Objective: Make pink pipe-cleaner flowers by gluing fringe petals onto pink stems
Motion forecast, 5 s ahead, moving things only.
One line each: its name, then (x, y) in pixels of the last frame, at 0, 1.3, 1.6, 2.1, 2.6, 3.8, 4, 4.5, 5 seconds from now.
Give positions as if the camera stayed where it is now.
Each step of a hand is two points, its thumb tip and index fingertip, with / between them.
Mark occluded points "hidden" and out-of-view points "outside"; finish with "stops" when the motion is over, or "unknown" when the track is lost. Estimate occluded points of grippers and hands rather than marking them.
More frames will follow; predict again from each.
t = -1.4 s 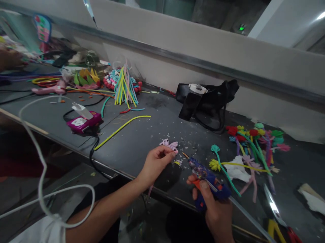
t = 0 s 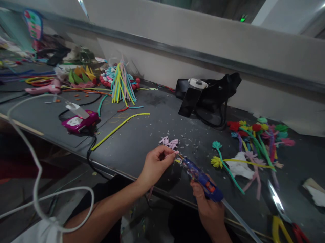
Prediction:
blue hot glue gun: (203, 180) (203, 180) (217, 183) (201, 177) (198, 178) (184, 188) stops
pink pipe-cleaner stem: (154, 181) (155, 181) (154, 182) (150, 175) (148, 175) (150, 187) (152, 185) (154, 187) (154, 190)
left hand: (177, 154)/(174, 157) (178, 154)/(175, 157) (177, 153)/(173, 157) (164, 145)/(161, 149) (165, 146)/(162, 150) (172, 153)/(170, 158) (174, 153)/(172, 157) (177, 156)/(175, 159) (178, 159)/(175, 162)
right hand: (194, 184)/(193, 183) (194, 183)/(192, 184) (203, 182)/(206, 178) (193, 180)/(205, 177) (194, 190)/(203, 173) (184, 160)/(183, 152) (189, 160)/(186, 157) (190, 160)/(189, 158) (188, 160)/(186, 160)

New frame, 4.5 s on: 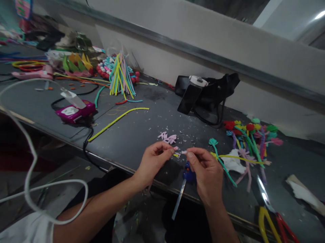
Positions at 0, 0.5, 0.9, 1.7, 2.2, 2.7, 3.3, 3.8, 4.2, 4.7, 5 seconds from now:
small pink pipe-cleaner petal: (184, 153) (181, 154) (179, 154) (179, 155) (179, 156) (181, 158) (179, 156) (179, 157) (177, 150) (175, 147) (172, 145)
left hand: (177, 149)/(174, 153) (178, 152)/(174, 155) (178, 154)/(175, 157) (178, 156)/(174, 158) (178, 156)/(173, 158) (179, 158)/(175, 159) (178, 157)/(174, 159) (178, 159)/(175, 161) (175, 153)/(172, 155) (172, 149)/(170, 153) (171, 148)/(169, 153)
right hand: (188, 153)/(187, 152) (186, 154)/(184, 153) (185, 154)/(183, 154) (185, 154)/(183, 155) (185, 158)/(185, 152) (193, 156)/(191, 155) (184, 157)/(183, 157) (186, 156)/(185, 158) (196, 153)/(195, 150) (183, 154)/(179, 150) (181, 155)/(179, 155)

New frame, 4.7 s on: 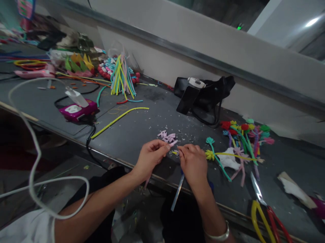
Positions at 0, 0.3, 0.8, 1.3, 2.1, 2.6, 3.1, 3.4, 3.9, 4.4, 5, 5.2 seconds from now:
blue hot glue gun: (182, 173) (182, 173) (182, 173) (182, 173) (182, 173) (182, 173) (190, 171) (209, 168) (198, 173) stops
small pink pipe-cleaner petal: (174, 143) (172, 142) (170, 141) (174, 143) (168, 141) (166, 140) (165, 141) (166, 142) (170, 144) stops
small pink pipe-cleaner petal: hidden hidden (177, 150) (173, 151) (172, 159) stops
right hand: (181, 151)/(177, 148) (180, 152)/(178, 153) (181, 149)/(178, 147) (177, 152)/(174, 150) (176, 157)/(174, 156) (176, 158)/(174, 157) (197, 179)/(198, 165) (201, 171)/(205, 166) (190, 180)/(190, 174) (188, 179)/(189, 175) stops

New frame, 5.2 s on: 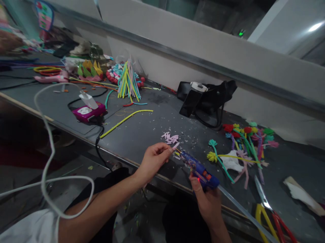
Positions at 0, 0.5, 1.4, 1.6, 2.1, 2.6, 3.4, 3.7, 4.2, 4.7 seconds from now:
blue hot glue gun: (201, 172) (201, 172) (199, 169) (195, 171) (191, 175) stops
pink pipe-cleaner stem: (154, 171) (154, 171) (151, 168) (151, 169) (151, 170) (156, 174) (161, 177) stops
small pink pipe-cleaner petal: (176, 145) (176, 146) (168, 141) (169, 141) (169, 141) (177, 144) (185, 151) stops
small pink pipe-cleaner petal: (177, 157) (177, 157) (177, 157) (177, 157) (185, 157) (192, 156) (188, 157) stops
left hand: (176, 149)/(174, 153) (175, 149)/(174, 153) (169, 143)/(166, 148) (169, 144)/(167, 149) (170, 144)/(168, 149) (176, 148)/(174, 152) (182, 155)/(180, 159) (183, 155)/(181, 159) stops
right hand: (192, 178)/(190, 175) (191, 179)/(190, 175) (198, 172)/(204, 163) (200, 172)/(200, 161) (181, 156)/(180, 159) (194, 155)/(192, 151) (194, 157)/(191, 156) stops

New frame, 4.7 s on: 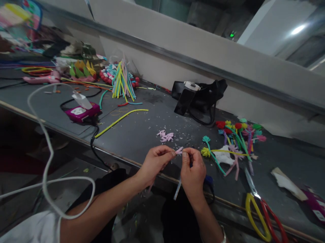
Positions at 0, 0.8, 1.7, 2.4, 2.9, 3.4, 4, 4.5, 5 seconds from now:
blue hot glue gun: (182, 174) (190, 164) (206, 165) (195, 169) (194, 169) (194, 170) (194, 170) (194, 170) (196, 169)
pink pipe-cleaner stem: (156, 173) (151, 163) (158, 154) (159, 157) (159, 157) (159, 156) (159, 157) (160, 156) (158, 155)
small pink pipe-cleaner petal: (179, 149) (167, 138) (170, 141) (172, 143) (173, 143) (172, 143) (172, 143) (172, 143) (169, 142)
small pink pipe-cleaner petal: (179, 153) (167, 140) (170, 143) (172, 145) (172, 145) (172, 145) (173, 145) (172, 145) (170, 144)
left hand: (178, 152)/(175, 156) (166, 142)/(167, 147) (170, 145)/(169, 152) (171, 147)/(171, 154) (171, 148)/(171, 154) (170, 148)/(171, 154) (170, 148)/(171, 154) (170, 148)/(170, 153) (169, 145)/(169, 152)
right hand: (186, 152)/(183, 153) (198, 168)/(199, 154) (198, 168)/(193, 161) (187, 173)/(183, 173) (186, 174)/(184, 174) (186, 174)/(184, 176) (185, 174)/(185, 179) (186, 174)/(185, 179) (188, 174)/(190, 172)

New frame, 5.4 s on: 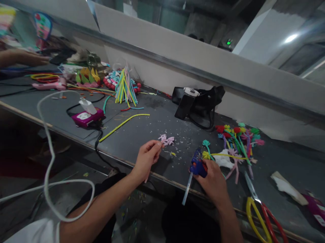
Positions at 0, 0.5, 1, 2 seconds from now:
blue hot glue gun: (198, 165) (185, 166) stops
pink pipe-cleaner stem: (151, 165) (150, 165) (149, 166) (165, 162)
small pink pipe-cleaner petal: hidden hidden (171, 139) (179, 155)
left hand: (163, 143)/(164, 147) (162, 142)/(163, 147) (162, 142)/(163, 148) (175, 153)/(174, 160)
right hand: (194, 168)/(200, 162) (192, 156)/(193, 151) (173, 139)/(173, 143) (185, 154)/(183, 157)

